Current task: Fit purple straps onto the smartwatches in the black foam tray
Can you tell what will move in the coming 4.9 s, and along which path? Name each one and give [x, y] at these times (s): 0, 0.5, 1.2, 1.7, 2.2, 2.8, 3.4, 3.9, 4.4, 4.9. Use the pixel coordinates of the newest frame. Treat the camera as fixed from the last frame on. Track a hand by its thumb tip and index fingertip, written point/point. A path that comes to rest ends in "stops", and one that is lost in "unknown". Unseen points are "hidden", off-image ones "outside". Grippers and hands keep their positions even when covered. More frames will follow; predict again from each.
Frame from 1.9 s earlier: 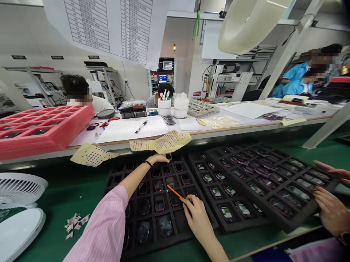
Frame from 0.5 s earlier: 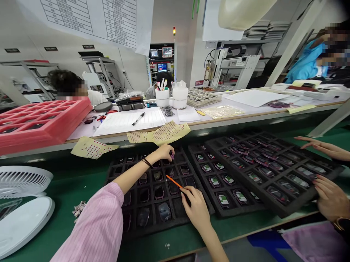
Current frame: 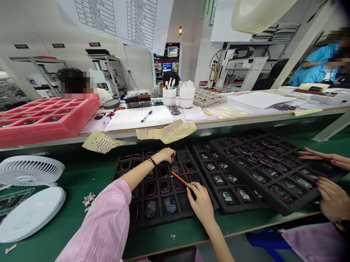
orange stick tool: [182, 180] [186, 186] stops
stack of purple smartwatch cases: [173, 158] [158, 177] [126, 197] [121, 194] [122, 197] [118, 198] [121, 196] [114, 203] [104, 216] [103, 222]
left hand: [170, 162]/[175, 156] [157, 183]/[162, 165] [99, 199]/[100, 198] [100, 190]/[105, 185] [110, 192]/[115, 189] [104, 199]/[115, 195] [96, 203]/[95, 204] [96, 211]/[101, 214] [93, 224]/[98, 213] [92, 203]/[93, 202]
right hand: [188, 189]/[185, 185] [159, 181]/[161, 168] [129, 187]/[121, 188] [124, 188]/[121, 181] [121, 195]/[125, 182] [116, 196]/[124, 180] [121, 189]/[125, 178] [115, 191]/[105, 191] [105, 206]/[98, 209] [102, 211]/[99, 204]

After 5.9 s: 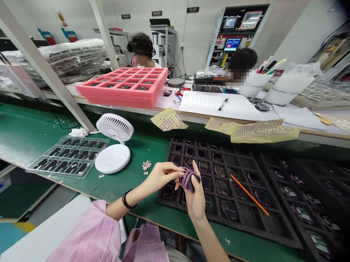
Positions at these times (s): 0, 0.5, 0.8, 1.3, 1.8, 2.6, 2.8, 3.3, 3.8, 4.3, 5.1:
stack of purple smartwatch cases: [190, 180] [194, 179] [191, 180] [187, 179] [189, 178] [203, 179] [205, 179] [208, 168] [208, 163] [214, 159] [212, 161]
left hand: [184, 173]/[185, 173] [185, 176]/[191, 166] [185, 191]/[187, 172] [145, 173]/[148, 174] [176, 169]/[177, 168] [197, 185]/[201, 180] [199, 183]/[203, 178] [202, 172]/[214, 162] [211, 171]/[214, 155] [210, 164]/[206, 147] [191, 147]/[195, 142]
right hand: [193, 175]/[194, 162] [196, 177]/[204, 164] unknown

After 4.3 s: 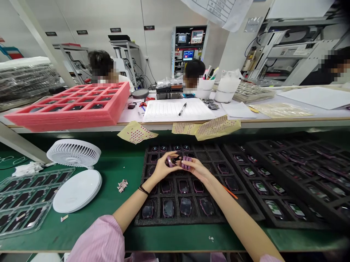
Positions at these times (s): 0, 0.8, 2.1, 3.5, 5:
left hand: [182, 169]/[177, 153] [165, 156]/[168, 149] [152, 147]/[161, 145] [169, 149]/[178, 148] [177, 149]/[187, 148]

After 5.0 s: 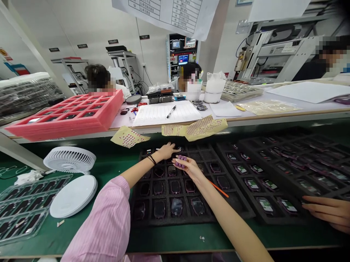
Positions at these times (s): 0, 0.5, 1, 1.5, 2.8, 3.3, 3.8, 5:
stack of purple smartwatch cases: [182, 161] [181, 162] [182, 161] [204, 148] hidden hidden hidden hidden
stack of purple smartwatch cases: hidden hidden hidden hidden hidden [185, 156] [172, 154] [148, 155]
left hand: [171, 151]/[180, 150] [173, 148]/[181, 146] [169, 151]/[178, 149] [199, 142]/[198, 141] [204, 149]/[207, 145] [182, 160]/[188, 155] [173, 160]/[177, 153] [148, 162]/[152, 155]
right hand: [176, 160]/[176, 157] [176, 160]/[177, 157] [177, 160]/[177, 157] [198, 145]/[199, 145] [203, 155]/[201, 150] [201, 155]/[199, 150] [203, 156]/[200, 149] [204, 157]/[202, 150]

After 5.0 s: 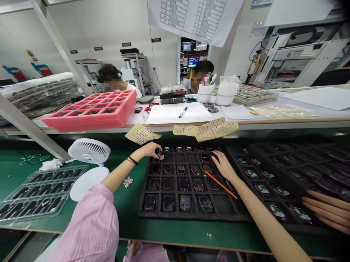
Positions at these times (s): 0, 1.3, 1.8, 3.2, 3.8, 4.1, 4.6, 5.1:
stack of purple smartwatch cases: [158, 153] [175, 168] [176, 169] [158, 157] [162, 176] [165, 190] stops
left hand: [159, 159]/[162, 153] [176, 167]/[178, 161] [175, 164]/[176, 164] [156, 162]/[160, 154] [158, 195]/[169, 177] [134, 180]/[134, 178] [130, 183]/[128, 185] [129, 183]/[128, 185]
right hand: [214, 158]/[211, 152] [184, 170]/[176, 163] [182, 173]/[178, 163] [175, 177]/[171, 165] [155, 187]/[156, 176] [164, 183]/[163, 177] [166, 182]/[164, 177] [167, 182]/[165, 177]

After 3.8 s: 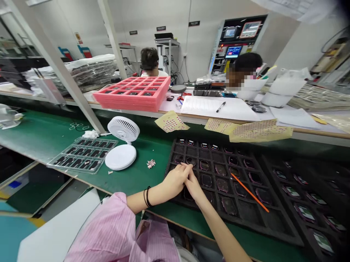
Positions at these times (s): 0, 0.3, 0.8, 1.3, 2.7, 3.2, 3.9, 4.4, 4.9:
stack of purple smartwatch cases: [186, 164] [188, 178] [190, 178] [191, 178] [194, 178] [194, 179] [199, 175] [196, 176] [196, 177]
left hand: [181, 180]/[194, 167] [159, 161]/[158, 160] [153, 163]/[150, 165] [152, 163]/[150, 164] [188, 169]/[189, 168] [189, 171]/[190, 170] [164, 168]/[166, 165] [150, 169]/[150, 170] [191, 169]/[191, 168]
right hand: [180, 172]/[180, 163] [189, 171]/[187, 166] [193, 171]/[188, 166] [194, 170]/[189, 166] [195, 177]/[196, 165] [196, 179]/[200, 166] [200, 171]/[202, 161] [198, 171]/[198, 162] [200, 174]/[200, 163]

